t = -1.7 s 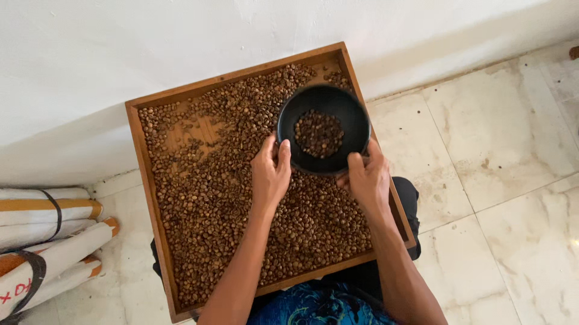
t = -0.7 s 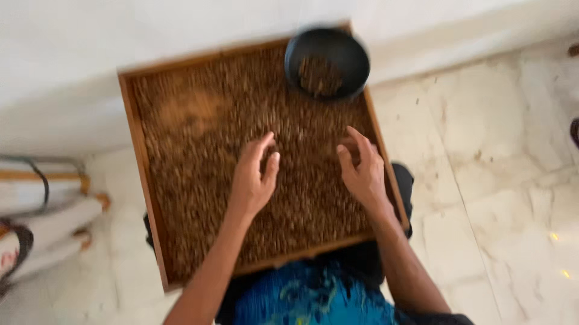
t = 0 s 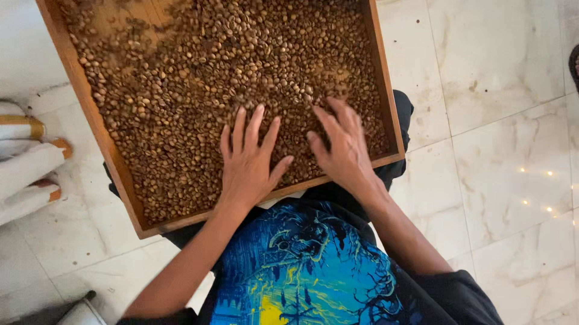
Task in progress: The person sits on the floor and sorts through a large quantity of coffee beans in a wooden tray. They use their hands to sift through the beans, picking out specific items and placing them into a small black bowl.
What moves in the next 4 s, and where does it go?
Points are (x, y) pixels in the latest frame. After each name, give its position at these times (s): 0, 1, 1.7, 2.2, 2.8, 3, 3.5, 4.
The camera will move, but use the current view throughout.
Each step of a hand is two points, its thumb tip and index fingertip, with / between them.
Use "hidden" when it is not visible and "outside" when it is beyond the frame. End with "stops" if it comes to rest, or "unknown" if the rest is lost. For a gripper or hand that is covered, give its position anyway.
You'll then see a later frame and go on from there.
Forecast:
pile of roasted coffee beans: (235, 95) (228, 97) (249, 92) (259, 89) (250, 80) (250, 80) (221, 96) (225, 112)
left hand: (293, 155)/(280, 119) (310, 108)/(319, 98) (353, 127)/(353, 123) (354, 118)/(350, 112) (334, 53)/(338, 69) outside (229, 111)/(230, 92) (224, 126)/(225, 108)
right hand: (313, 134)/(313, 109) (353, 101)/(355, 97) (380, 119)/(377, 115) (394, 114)/(389, 106) (338, 71)/(339, 57) (325, 10)/(326, 1) (260, 130)/(267, 85) (311, 96)/(301, 77)

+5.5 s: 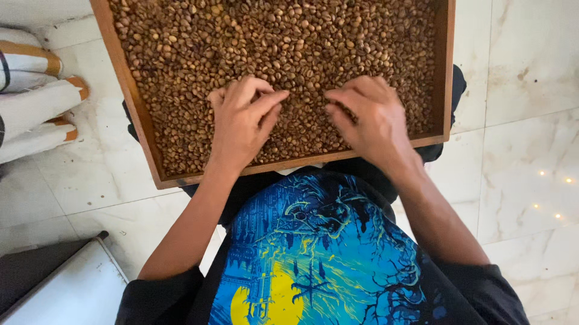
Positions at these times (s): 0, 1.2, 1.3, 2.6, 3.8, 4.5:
left hand: (277, 101)/(283, 97) (268, 96)/(273, 90) (271, 88)/(276, 82) (265, 89)/(266, 74) (206, 86)/(227, 65) (247, 133)/(246, 132)
right hand: (329, 105)/(327, 97) (332, 82)/(332, 84) (326, 84)/(322, 81) (350, 71)/(346, 71) (267, 116)/(264, 111) (317, 101)/(315, 116)

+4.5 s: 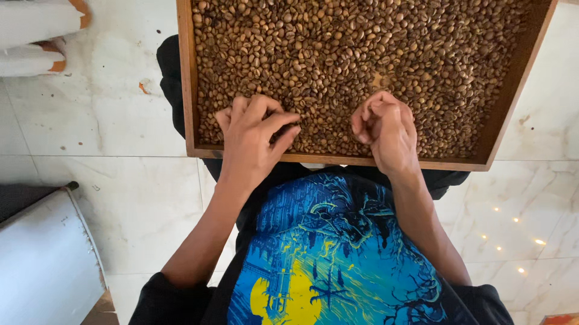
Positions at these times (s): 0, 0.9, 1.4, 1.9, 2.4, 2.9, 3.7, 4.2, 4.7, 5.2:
pile of roasted coffee beans: (348, 68) (341, 73) (340, 51) (340, 51) (366, 60) (370, 61) (357, 68) (357, 71) (351, 74) (357, 50)
left hand: (300, 123)/(298, 121) (317, 116)/(319, 116) (486, 18)/outside (443, 30)/(441, 8) (362, 87)/(383, 62) (306, 128)/(288, 61) (310, 62)/(336, 48) (322, 67)/(298, 79) (303, 85)/(326, 60) (316, 23)/outside
right hand: (374, 103)/(368, 117) (423, 87)/(418, 71) (507, 27)/outside unknown

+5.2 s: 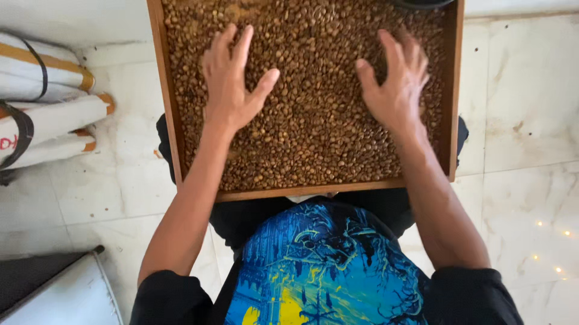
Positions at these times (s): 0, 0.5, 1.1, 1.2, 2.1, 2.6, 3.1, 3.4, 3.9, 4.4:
pile of roasted coffee beans: (308, 90) (310, 93) (307, 101) (307, 102) (311, 99) (308, 100) (310, 104) (307, 109) (303, 113) (296, 118)
left hand: (274, 75)/(253, 31) (304, 108)/(308, 86) (281, 115)/(295, 84) (278, 110)/(290, 80) (298, 125)/(276, 74) (318, 110)/(305, 64) (315, 116)/(303, 73) (301, 123)/(292, 79) (260, 114)/(250, 81) (207, 130)/(212, 120)
right hand: (359, 62)/(379, 31) (320, 113)/(316, 88) (332, 101)/(327, 81) (345, 100)/(333, 80) (347, 107)/(359, 63) (315, 120)/(315, 78) (327, 112)/(329, 71) (326, 127)/(329, 83) (298, 132)/(294, 95) (294, 125)/(291, 120)

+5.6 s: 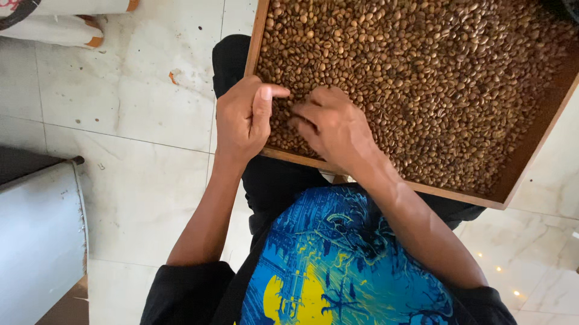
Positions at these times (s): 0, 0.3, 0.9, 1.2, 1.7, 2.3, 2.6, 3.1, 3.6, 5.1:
pile of roasted coffee beans: (403, 86) (401, 87) (419, 90) (427, 89) (439, 88) (442, 85) (463, 75) (463, 48) (464, 60) (454, 108)
left hand: (261, 86)/(291, 92) (266, 85)/(292, 91) (350, 98)/(358, 93) (379, 109)/(383, 102) (424, 109)/(427, 98) (433, 111)/(424, 104) (456, 103)/(438, 101) outside (437, 101)/(441, 89) (431, 138)/(434, 136)
right hand: (298, 120)/(295, 112) (359, 106)/(357, 122) (422, 114)/(422, 108) (462, 118)/(450, 120) (497, 131)/(494, 126) (491, 131)/(481, 123) (491, 129)/(485, 114) outside (471, 120)/(480, 98) (475, 156)/(480, 152)

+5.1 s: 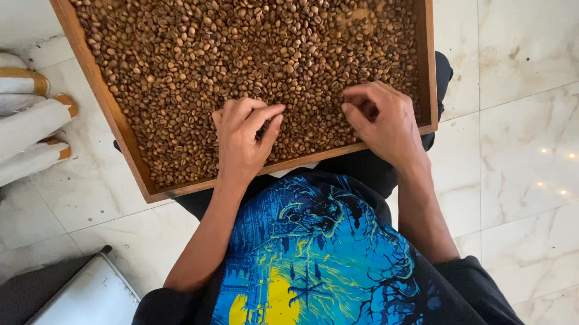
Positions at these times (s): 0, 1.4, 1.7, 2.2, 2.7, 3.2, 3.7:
pile of roasted coffee beans: (258, 86) (237, 84) (230, 86) (229, 92) (241, 70) (224, 34) (237, 25)
left hand: (279, 113)/(284, 109) (217, 116)/(224, 105) (214, 117)/(219, 103) (215, 116)/(222, 105) (239, 110)/(245, 96) outside (264, 37)/(249, 5)
right hand: (343, 102)/(344, 95) (300, 114)/(296, 111) (278, 134)/(270, 129) (275, 144)/(268, 138) (271, 132)/(268, 129) outside (270, 64)/(275, 22)

